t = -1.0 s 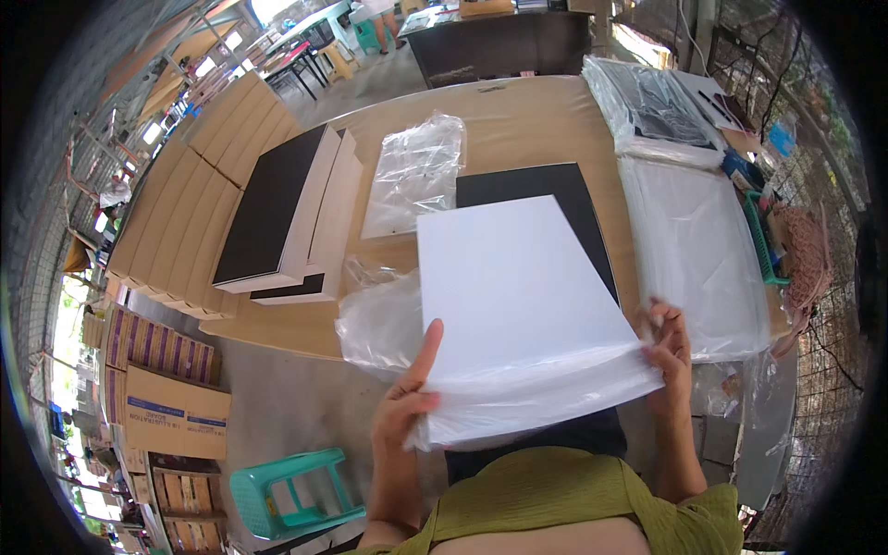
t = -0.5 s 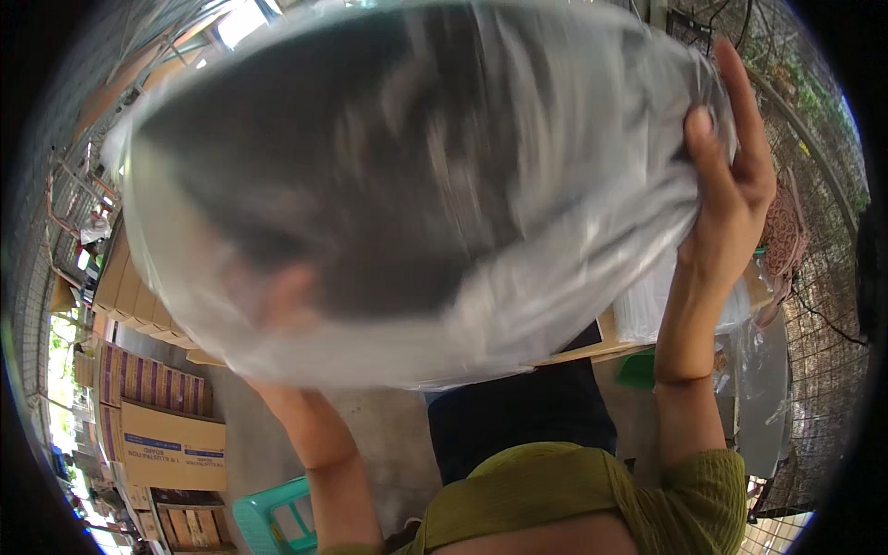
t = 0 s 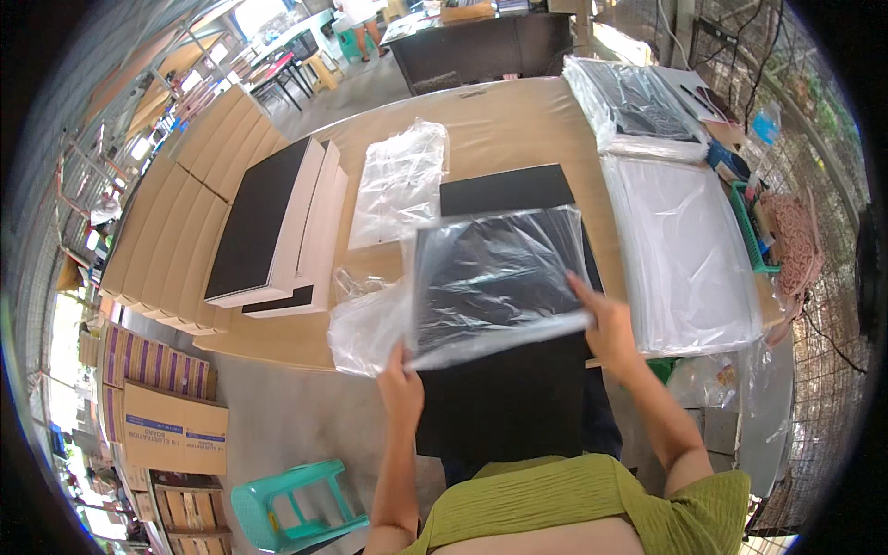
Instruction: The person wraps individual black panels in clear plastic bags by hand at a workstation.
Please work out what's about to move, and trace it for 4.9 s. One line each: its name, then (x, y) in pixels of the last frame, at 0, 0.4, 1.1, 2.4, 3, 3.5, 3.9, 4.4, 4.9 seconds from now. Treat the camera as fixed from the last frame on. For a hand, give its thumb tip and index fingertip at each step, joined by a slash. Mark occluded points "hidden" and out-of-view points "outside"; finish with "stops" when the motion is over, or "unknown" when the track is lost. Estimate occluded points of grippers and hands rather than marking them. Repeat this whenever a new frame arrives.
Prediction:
black panel with white back: (499, 333) (491, 335) (657, 233) (685, 249) stops
clear plastic bag: (497, 284) (491, 335) (657, 233) (685, 249) stops
clear plastic bag: hidden hidden hidden (382, 346) (388, 346) (388, 342) (407, 351) (436, 385) (501, 365)
left hand: (400, 368)/(397, 338) (402, 437)/(398, 410) (586, 365)/(604, 339) (356, 357)/(333, 345) (360, 344)/(325, 318) (361, 335)/(327, 314) (374, 333)/(393, 345) (385, 420)/(405, 409) (390, 408)/(405, 408)
right hand: (595, 312)/(572, 273) (590, 430)/(571, 406) (738, 345)/(734, 325) (397, 340)/(384, 325) (371, 323)/(365, 321) (378, 318)/(373, 317) (377, 294)/(375, 291) (545, 358)/(514, 380) (573, 303)/(556, 318)

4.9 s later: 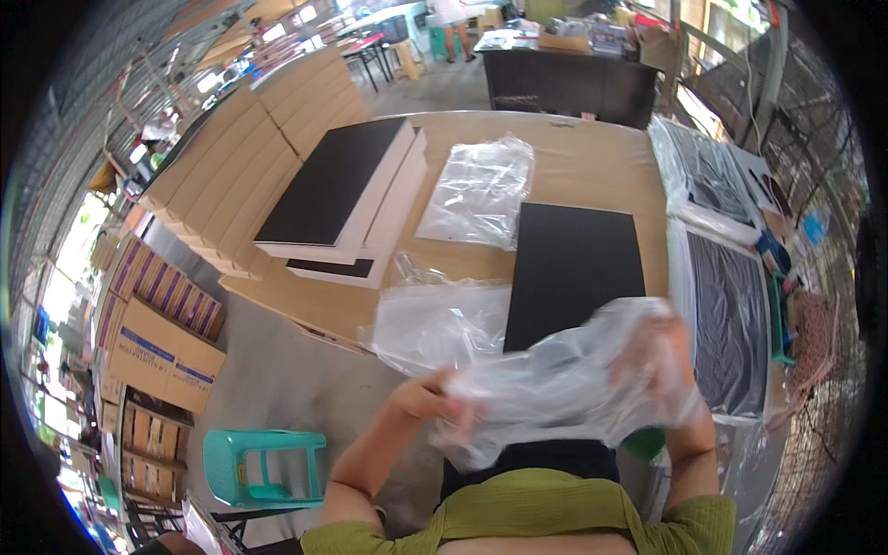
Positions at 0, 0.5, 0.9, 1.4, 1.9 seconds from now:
clear plastic bag: (562, 382) (569, 382) (585, 391) (608, 372) (684, 141)
black panel with white back: (576, 277) (576, 277) (581, 301) (576, 319) (611, 271)
left hand: (439, 396)/(452, 400) (496, 363)/(491, 356) (513, 376)/(508, 344) (530, 392)/(526, 323) (554, 190)/(510, 131)
right hand: (640, 342)/(620, 351) (654, 377)/(652, 371) (663, 387)/(668, 370) (724, 352)/(719, 336) (784, 180)/(795, 155)

